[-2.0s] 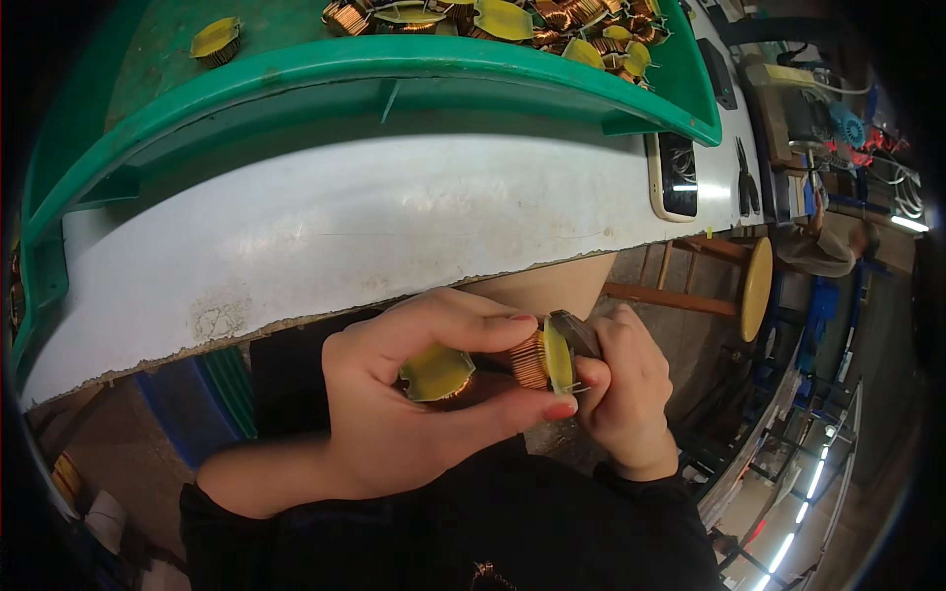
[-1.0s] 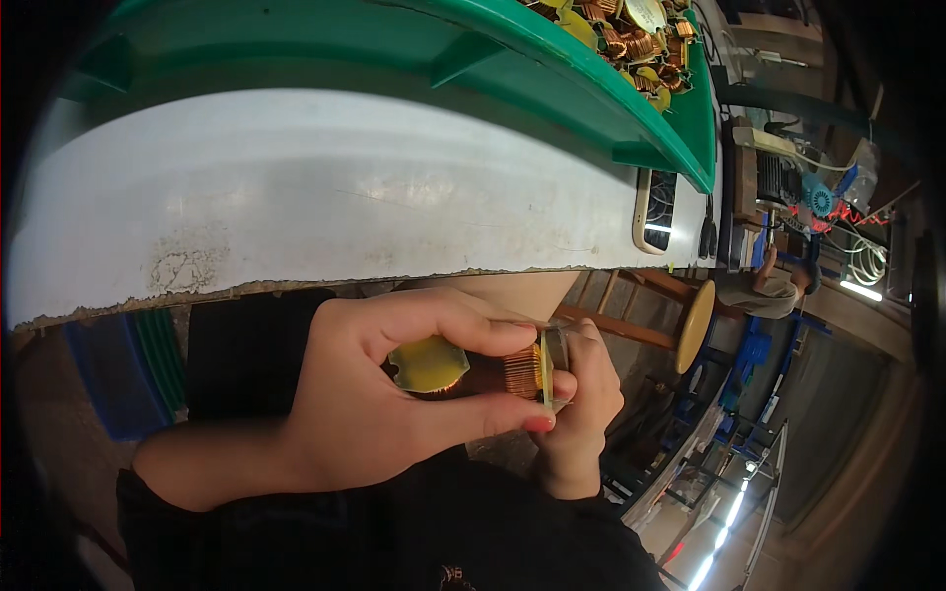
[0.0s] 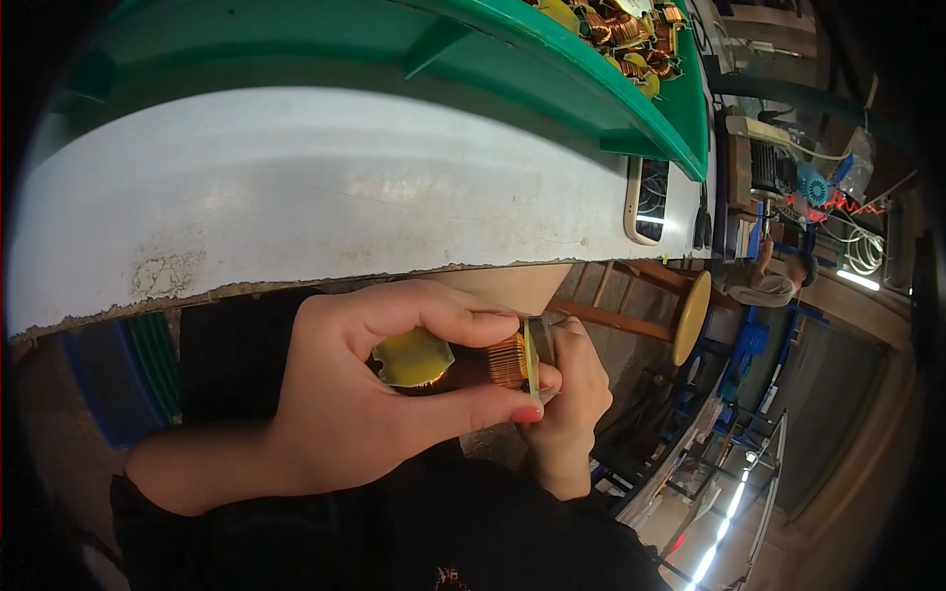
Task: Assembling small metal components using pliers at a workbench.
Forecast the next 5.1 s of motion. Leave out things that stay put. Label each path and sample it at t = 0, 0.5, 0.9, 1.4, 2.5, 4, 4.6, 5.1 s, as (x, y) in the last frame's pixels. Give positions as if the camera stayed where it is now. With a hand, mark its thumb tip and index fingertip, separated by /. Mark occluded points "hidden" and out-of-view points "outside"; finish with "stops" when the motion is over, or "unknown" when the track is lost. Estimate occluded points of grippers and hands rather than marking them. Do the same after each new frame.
green-handled pliers: (542, 343) (559, 383) (550, 397) (565, 427) hidden outside hidden (597, 490)
copper coil with yellow base: (514, 361) (523, 353) (517, 364) (533, 396) hidden hidden hidden hidden
copper coil with yellow base: (414, 361) (427, 354) (423, 359) (435, 400) hidden hidden hidden hidden
copper coil with yellow base: outside outside outside outside outside hidden (348, 275) (356, 389)
left hand: (489, 428)/(495, 347) (497, 418)/(495, 339) (496, 422)/(498, 352) (508, 439)/(514, 375) unknown
right hand: (521, 356)/(528, 334) (556, 391)/(528, 357) (535, 408)/(520, 372) (520, 434)/(529, 384) unknown

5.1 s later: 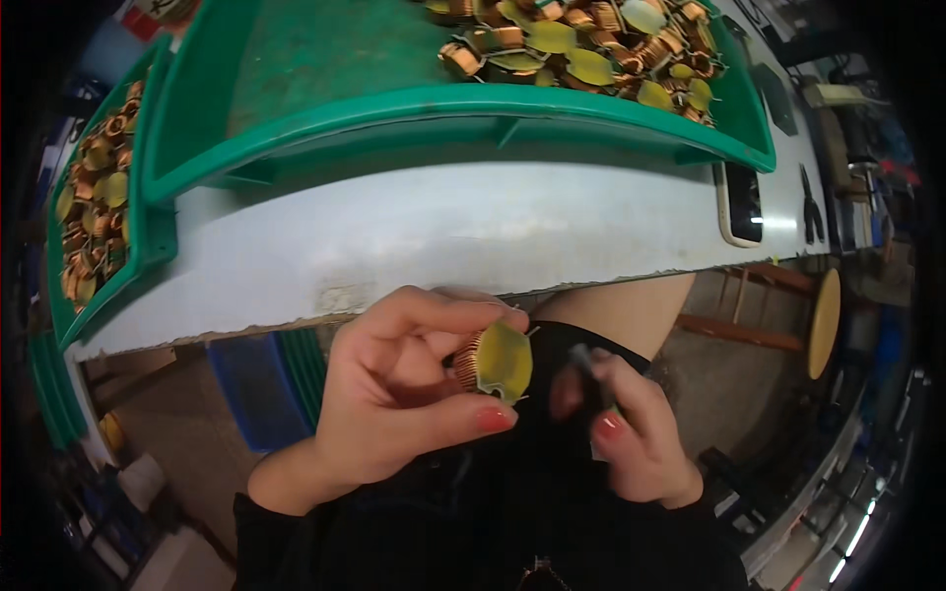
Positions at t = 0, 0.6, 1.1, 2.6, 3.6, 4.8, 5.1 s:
green-handled pliers: (590, 384) (570, 352) (579, 340) (604, 343) (616, 348) (620, 343) (621, 342)
copper coil with yellow base: (495, 362) (528, 371) (539, 359) (575, 355) (570, 332) (575, 358) (583, 373)
left hand: (492, 433)/(487, 317) (519, 414)/(518, 337) (531, 399)/(530, 329) (567, 363)/(583, 321) (570, 366)/(571, 296) (569, 364)/(574, 307) (556, 343)/(581, 326)
right hand: (582, 431)/(563, 404) (552, 372)/(560, 346) (561, 359)/(575, 340) (585, 356)/(601, 339) (601, 358)/(611, 338) (644, 362)/(636, 337) (608, 352)/(621, 326)

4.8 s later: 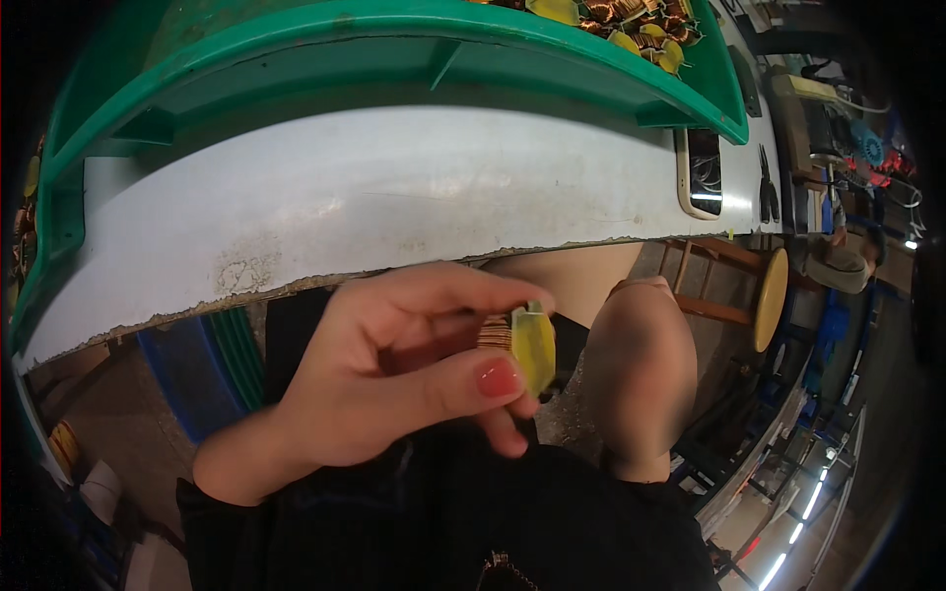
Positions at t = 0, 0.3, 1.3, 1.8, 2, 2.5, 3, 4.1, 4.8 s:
green-handled pliers: (590, 334) (591, 332) (570, 296) (550, 303) (545, 296) (565, 339) (539, 367) (521, 360) (681, 414)
copper coil with yellow base: (522, 349) (525, 366) (518, 312) (496, 326) (490, 315) (496, 313) (486, 331) (467, 334) (318, 430)
left hand: (527, 388)/(531, 287) (506, 355)/(538, 314) (501, 386)/(504, 267) (491, 392)/(483, 291) (489, 386)/(476, 290) (498, 382)/(487, 278) (489, 397)/(480, 308) (468, 385)/(458, 315) (344, 551)/(274, 303)
right hand: (632, 366)/(612, 325) (575, 347)/(588, 307) (537, 308)/(572, 294) (523, 316)/(545, 294) (517, 311)/(547, 294) (559, 343)/(555, 312) (516, 366)/(520, 328) (501, 363)/(498, 336) (666, 447)/(564, 394)

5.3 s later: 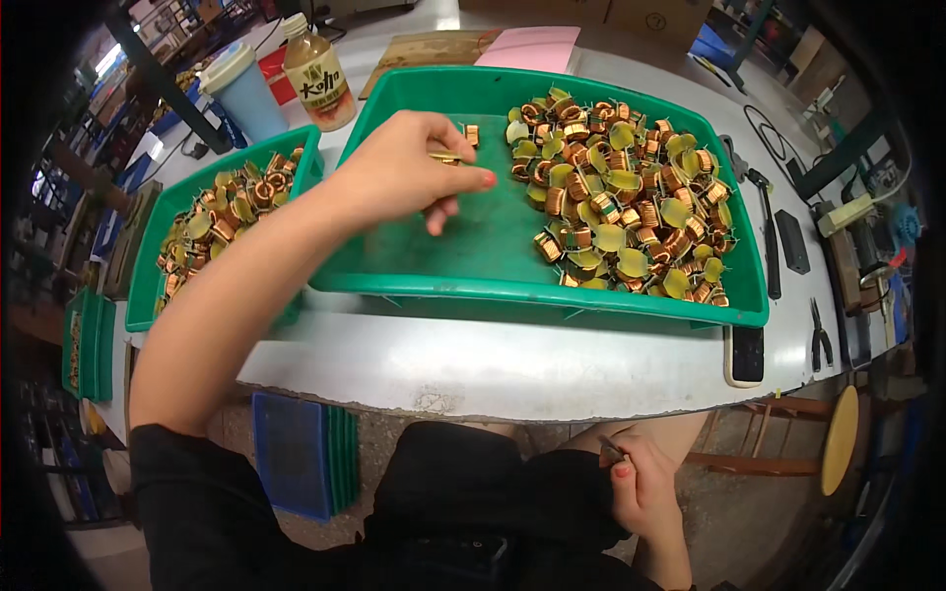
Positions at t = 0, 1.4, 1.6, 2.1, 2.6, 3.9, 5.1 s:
green-handled pliers: (613, 454) (617, 428) (614, 426) (654, 415) (763, 447) (671, 483) (611, 456)
copper coil with yellow base: (445, 158) (534, 112) hidden hidden hidden (610, 464) (548, 452)
copper coil with yellow base: (470, 136) (470, 136) (470, 136) (470, 136) hidden (555, 456) (580, 496)
left hand: (485, 182)/(468, 179) (570, 127)/(557, 125) (558, 127)/(546, 125) (562, 105)/(567, 98) (678, 112)/(689, 109) (640, 479)/(648, 432) (574, 479)/(582, 442)
right hand: (613, 461)/(607, 457) (623, 436)/(631, 426) (621, 433)/(630, 425) (664, 421)/(672, 415) (773, 460)/(768, 453) (672, 501)/(653, 480) (605, 464)/(612, 455)

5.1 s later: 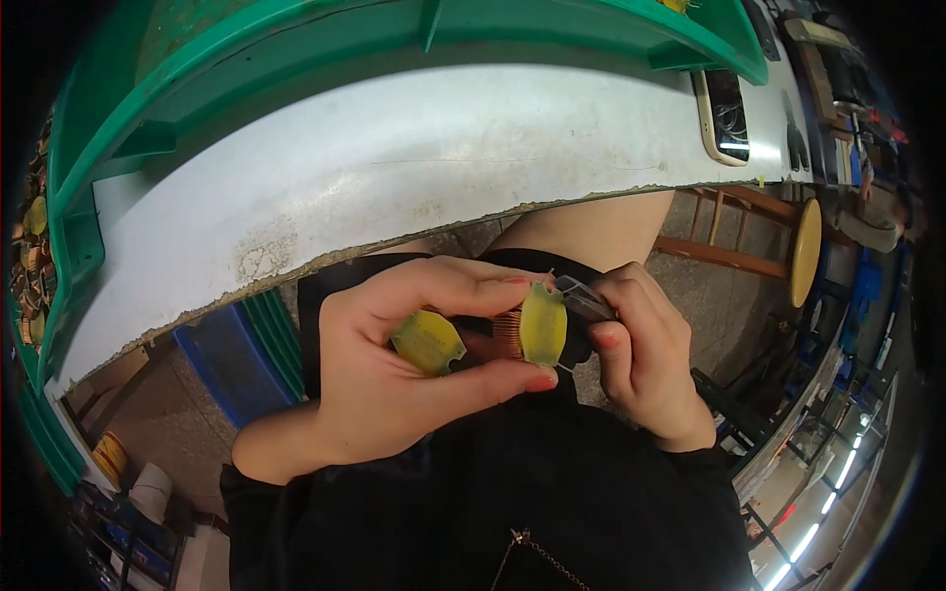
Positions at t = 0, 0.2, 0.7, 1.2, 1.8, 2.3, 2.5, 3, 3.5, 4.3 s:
green-handled pliers: (588, 303) (595, 298) (592, 294) (588, 286) (619, 270) (595, 299) (596, 300) (594, 273) (587, 272) (595, 310)
copper coil with yellow base: (427, 341) (445, 339) (456, 331) (448, 328) (442, 312) (459, 317) (462, 316) (484, 309) (469, 307) (461, 314)
copper coil with yellow base: (532, 328) (538, 331) (540, 328) (542, 313) (536, 298) (556, 317) (556, 318) (544, 295) stops
left hand: (515, 388)/(513, 303) (529, 387)/(532, 303) (547, 368)/(548, 296) (537, 365)/(536, 286) (535, 342)/(540, 251) (545, 343)/(570, 278) (553, 348)/(576, 286) (568, 338)/(570, 267) (542, 318)/(536, 252) (538, 339)/(536, 261)
right hand: (578, 324)/(589, 301) (582, 321)/(593, 297) (581, 314)/(602, 298) (572, 297)/(599, 286) (602, 287)/(611, 268) (568, 312)/(586, 278) (569, 316)/(588, 283) (578, 298)/(602, 280) (568, 277)/(595, 261) (571, 327)/(590, 290)

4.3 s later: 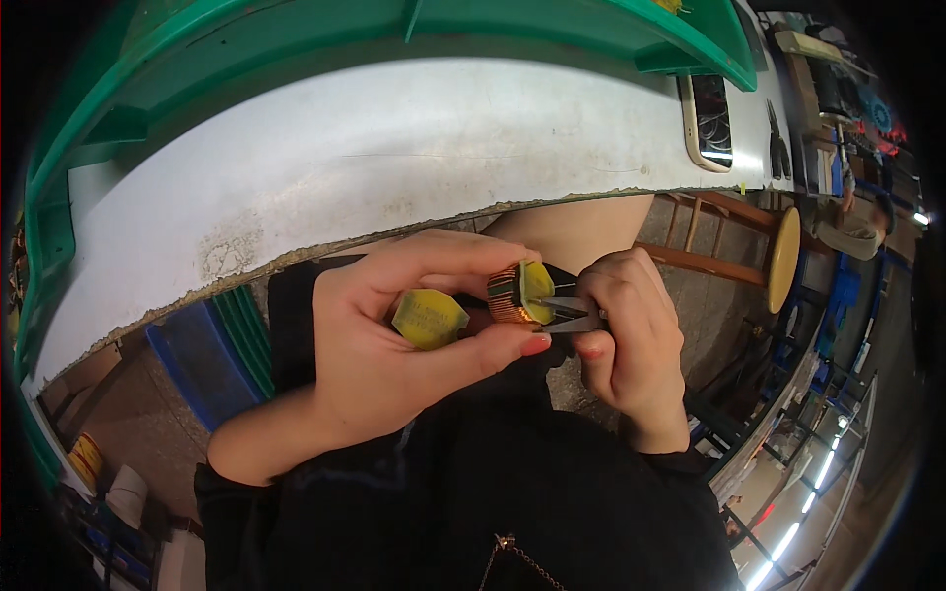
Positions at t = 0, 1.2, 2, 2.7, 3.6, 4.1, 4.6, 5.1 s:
green-handled pliers: (579, 315) (584, 323) (588, 282) (555, 295) (553, 282) (581, 308) (489, 314) (520, 311)
copper coil with yellow base: (429, 318) (457, 329) hidden hidden (400, 323) (385, 331) (352, 348) (361, 343)
copper coil with yellow base: (522, 293) (548, 308) (528, 306) (505, 318) (502, 306) (475, 317) (415, 341) (421, 334)
left hand: (516, 346)/(516, 257) (536, 359)/(538, 301) (513, 306)/(542, 274) (486, 309)/(519, 307) (486, 365)/(487, 270) (470, 381)/(459, 293) (422, 398)/(398, 323) (425, 387)/(404, 318)
right hand: (553, 334)/(574, 293) (558, 337)/(591, 301) (585, 300)/(584, 288) (547, 318)/(557, 303) (537, 303)/(557, 289) (523, 321)/(539, 300) (459, 332)/(483, 307) (480, 330)/(491, 309)

